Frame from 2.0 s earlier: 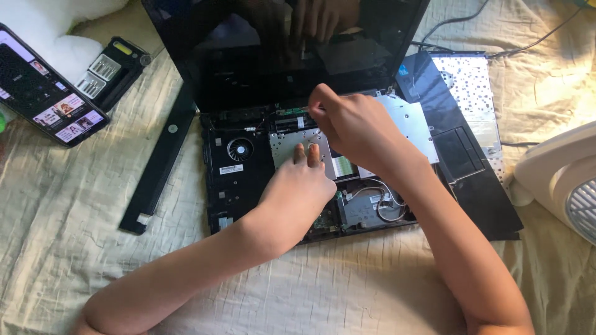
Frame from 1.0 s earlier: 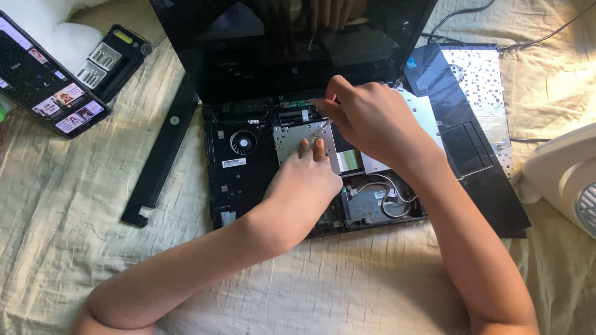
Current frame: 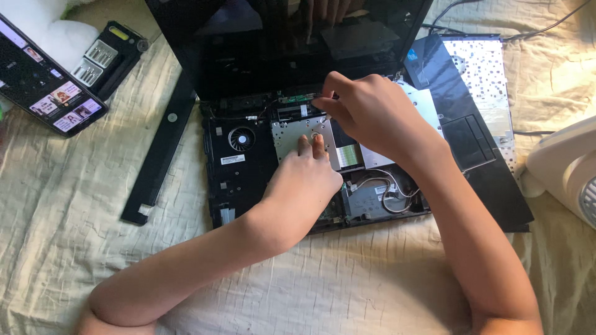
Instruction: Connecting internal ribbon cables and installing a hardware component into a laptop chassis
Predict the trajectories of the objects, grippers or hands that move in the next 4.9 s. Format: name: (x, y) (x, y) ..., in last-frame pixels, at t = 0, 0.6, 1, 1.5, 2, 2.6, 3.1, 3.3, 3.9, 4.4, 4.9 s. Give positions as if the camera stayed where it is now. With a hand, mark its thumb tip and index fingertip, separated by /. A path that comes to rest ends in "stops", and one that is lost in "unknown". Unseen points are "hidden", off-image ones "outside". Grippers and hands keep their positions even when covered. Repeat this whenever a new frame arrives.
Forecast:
silver optical drive with extended tray: (358, 148) (358, 150) (357, 148) (357, 146) (358, 143) (357, 137) stops
small white screwdriver: (335, 97) (340, 105) (339, 101) (340, 100) (330, 100) (321, 109) (321, 110) (321, 109) (369, 66) (377, 67) (389, 59)
left hand: (314, 165)/(320, 157) (312, 172)/(322, 160) (309, 178)/(316, 165) (310, 179)/(317, 165) (313, 173)/(319, 162) (312, 170)/(316, 167) (316, 174)/(320, 170) (314, 172)/(320, 170) (306, 180)/(314, 168) stops
right hand: (328, 102)/(330, 98) (331, 115)/(326, 94) (333, 112)/(325, 88) (334, 112)/(326, 86) (326, 112)/(337, 112) (340, 122)/(335, 112) (339, 123)/(331, 112) (347, 125)/(339, 114) (378, 80)/(373, 67) (379, 83)/(375, 67) (393, 75)/(395, 72)

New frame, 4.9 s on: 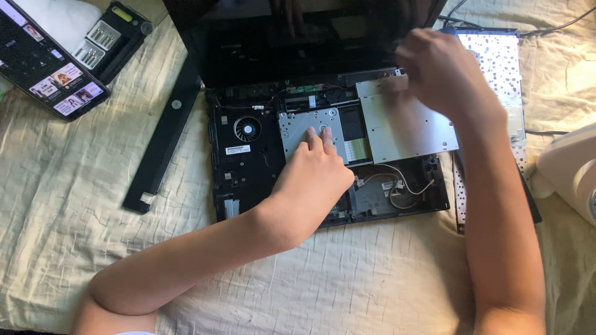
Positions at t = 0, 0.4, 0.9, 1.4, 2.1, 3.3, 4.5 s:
silver optical drive with extended tray: (368, 130) (368, 129) (379, 130) (381, 151) (379, 156) (374, 157) (379, 156)
small white screwdriver: (404, 52) (433, 63) (449, 64) (452, 98) (368, 101) (310, 104) hidden
left hand: (313, 175)/(323, 160) (311, 174)/(322, 159) (298, 187)/(319, 163) (306, 181)/(325, 170) (301, 150)/(251, 144) (304, 159)/(278, 147) (305, 160)/(290, 137)
right hand: (407, 69)/(409, 66) (426, 72)/(429, 65) (436, 75)/(448, 70) (447, 105)/(448, 111) (354, 112)/(360, 103) (301, 108)/(301, 104) (289, 105)/(296, 80)

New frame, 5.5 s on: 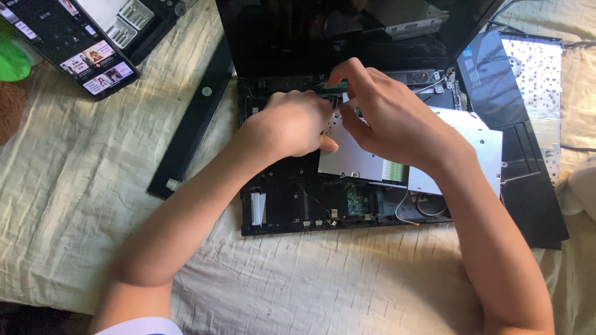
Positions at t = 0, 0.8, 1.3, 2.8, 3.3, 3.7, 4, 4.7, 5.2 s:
small white screwdriver: hidden (336, 173) (333, 173) (332, 174) (331, 176) (337, 177) (336, 178) (334, 178) (353, 165)
left hand: (332, 148)/(316, 127) (316, 129)/(309, 117) (329, 110)/(330, 107) (318, 109)/(324, 96) (317, 103)/(325, 92) (413, 69)/(415, 61) (415, 70)/(406, 68) (424, 57)/(412, 58) (328, 162)/(336, 133)
right hand: (348, 113)/(340, 83) (339, 171)/(348, 161) (337, 169)/(351, 165) (337, 172)/(349, 166) (335, 173)/(347, 166) (341, 174)/(349, 160) (343, 176)/(346, 159) (342, 174)/(344, 156) (353, 165)/(357, 161)

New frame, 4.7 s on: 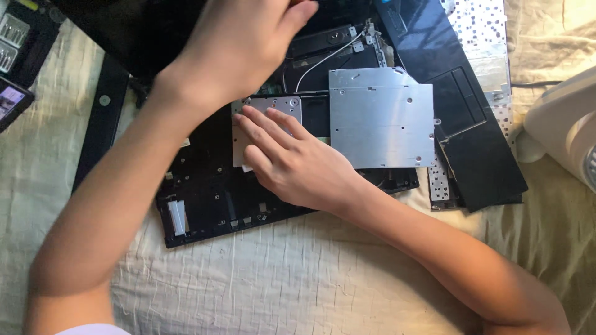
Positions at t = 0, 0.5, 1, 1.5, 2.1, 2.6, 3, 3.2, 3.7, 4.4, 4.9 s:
silver optical drive with extended tray: (335, 125) (325, 127) (324, 125) (318, 122) (316, 125) (319, 124) (319, 124) (314, 125) (319, 124) (323, 118) (322, 120)
small white screwdriver: (247, 168) (254, 153) (262, 104) (227, 93) (229, 94) (220, 112) hidden hidden hidden hidden hidden
left hand: (306, 5)/(298, 10) (236, 152)/(234, 118) (239, 156)/(238, 108) (239, 155)/(228, 115) (240, 155)/(232, 109) (241, 153)/(230, 102) (235, 153)/(231, 115) (235, 153)/(231, 116) (235, 153)/(232, 118) (241, 153)/(232, 105) (240, 155)/(230, 106)
right hand: (256, 162)/(253, 142) (256, 151)/(255, 147) (243, 120)/(263, 130) (207, 100)/(220, 97) (209, 107)/(227, 103) (222, 119)/(225, 109) (207, 88)/(199, 83) (217, 97)/(186, 82) (223, 108)/(211, 97) (217, 109)/(200, 81) (208, 105)/(208, 87)

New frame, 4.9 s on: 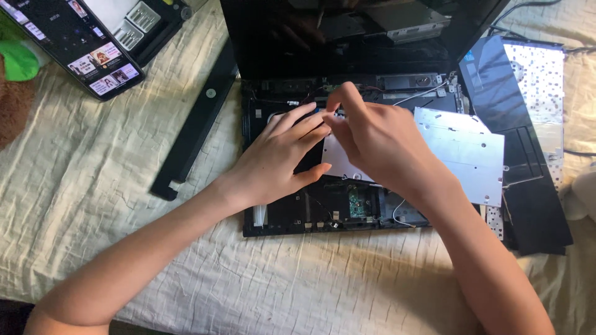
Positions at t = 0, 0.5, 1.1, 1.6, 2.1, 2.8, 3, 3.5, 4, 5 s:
small white screwdriver: hidden hidden hidden hidden hidden (488, 68) (476, 71) (465, 73) (405, 163) hidden
left hand: (326, 168)/(331, 125) (328, 168)/(330, 129) (328, 168)/(334, 122) (329, 169)/(335, 123) (329, 169)/(335, 122) (327, 167)/(337, 121) (327, 167)/(336, 123) (325, 167)/(333, 122) (326, 169)/(347, 141) (329, 169)/(346, 143)
right hand: (328, 120)/(336, 106) (332, 122)/(342, 111) (341, 129)/(337, 109) (342, 126)/(339, 109) (343, 133)/(341, 112) (480, 65)/(477, 49) (463, 71)/(465, 54) (454, 74)/(456, 57) (408, 166)/(401, 160) (369, 182)/(381, 181)

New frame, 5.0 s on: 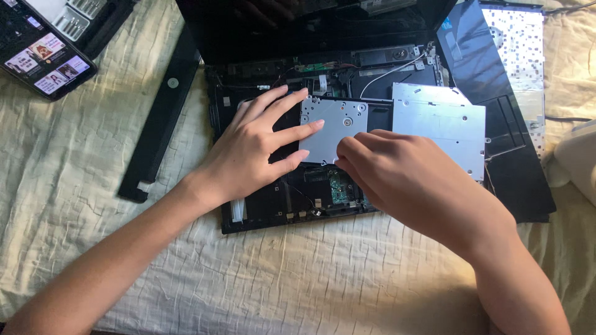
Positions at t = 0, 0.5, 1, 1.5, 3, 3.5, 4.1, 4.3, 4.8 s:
right hand: (345, 165)/(358, 163) (335, 155)/(354, 158) (328, 153)/(324, 134) (326, 145)/(358, 135) (321, 155)/(345, 151) (331, 166)/(340, 155) (342, 164)/(347, 156) (332, 164)/(341, 156) (338, 162)/(357, 167)

